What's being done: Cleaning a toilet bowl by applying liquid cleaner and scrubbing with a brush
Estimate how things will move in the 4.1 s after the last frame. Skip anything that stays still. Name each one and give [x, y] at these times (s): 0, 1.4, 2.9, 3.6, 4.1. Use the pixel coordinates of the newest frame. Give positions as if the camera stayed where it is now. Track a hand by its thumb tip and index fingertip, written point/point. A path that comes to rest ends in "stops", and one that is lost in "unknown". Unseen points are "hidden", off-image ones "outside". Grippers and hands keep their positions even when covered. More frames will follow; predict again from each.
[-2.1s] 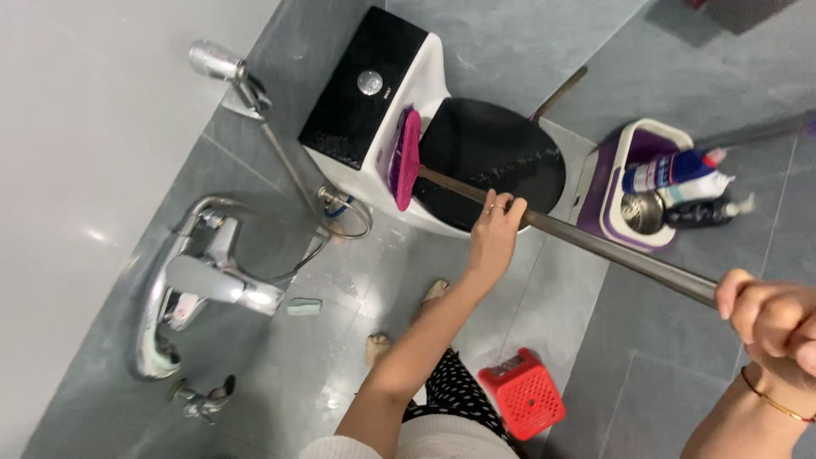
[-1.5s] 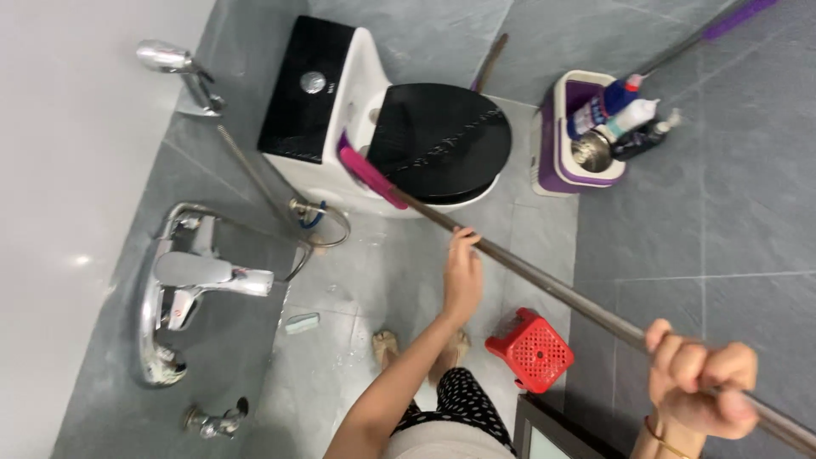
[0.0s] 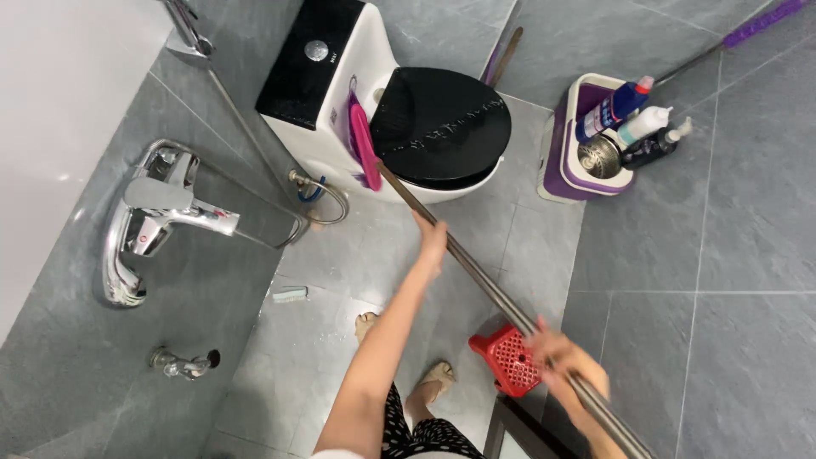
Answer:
pink and purple broom with metal handle: [459, 252] [490, 252] [504, 277] [495, 268] [482, 275]
left hand: [444, 227]/[415, 215] [457, 215]/[429, 206] [470, 236]/[464, 239] [463, 232]/[449, 230] [456, 239]/[453, 239]
right hand: [549, 375]/[557, 385] [577, 332]/[584, 347] [574, 342]/[583, 359] [560, 338]/[568, 353] [543, 347]/[550, 361]

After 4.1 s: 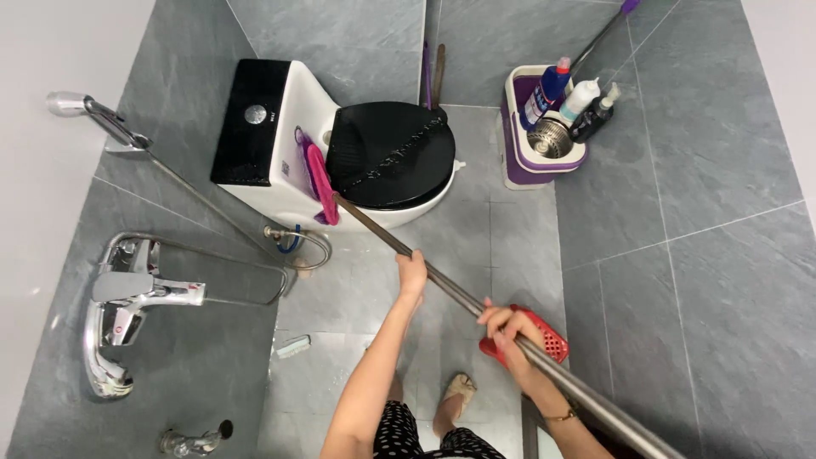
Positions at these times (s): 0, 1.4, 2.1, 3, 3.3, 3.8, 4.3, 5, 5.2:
pink and purple broom with metal handle: [440, 279] [447, 279] [442, 277] [464, 277] [500, 288] [529, 303] [537, 294] [450, 238] [475, 264]
left hand: [416, 252]/[414, 253] [425, 255]/[423, 257] [419, 252]/[417, 254] [443, 252]/[439, 253] [481, 263]/[457, 268] [509, 274]/[492, 278] [512, 257]/[466, 253] [434, 208]/[427, 197] [467, 242]/[463, 244]
right hand: [496, 331]/[507, 342] [508, 341]/[524, 354] [497, 332]/[511, 343] [535, 337]/[547, 344] [598, 356]/[607, 366] [669, 399]/[674, 405] [711, 415]/[687, 403] [504, 288]/[498, 301] [590, 357]/[581, 370]

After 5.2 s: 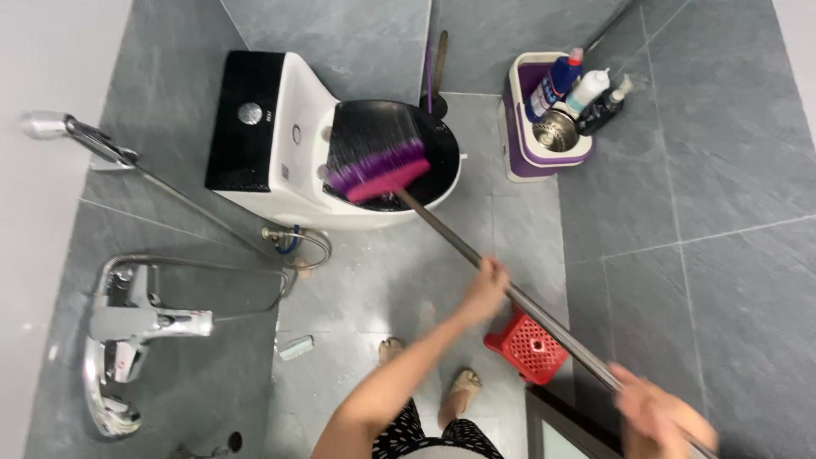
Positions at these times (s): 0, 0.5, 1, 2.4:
pink and purple broom with metal handle: [516, 295] [462, 233] [509, 275] [542, 319]
left hand: [503, 267]/[497, 267] [443, 204]/[443, 208] [496, 246]/[495, 251] [523, 292]/[519, 295]
right hand: [654, 410]/[643, 422] [528, 294]/[526, 318] [585, 379]/[577, 380] [674, 427]/[667, 443]

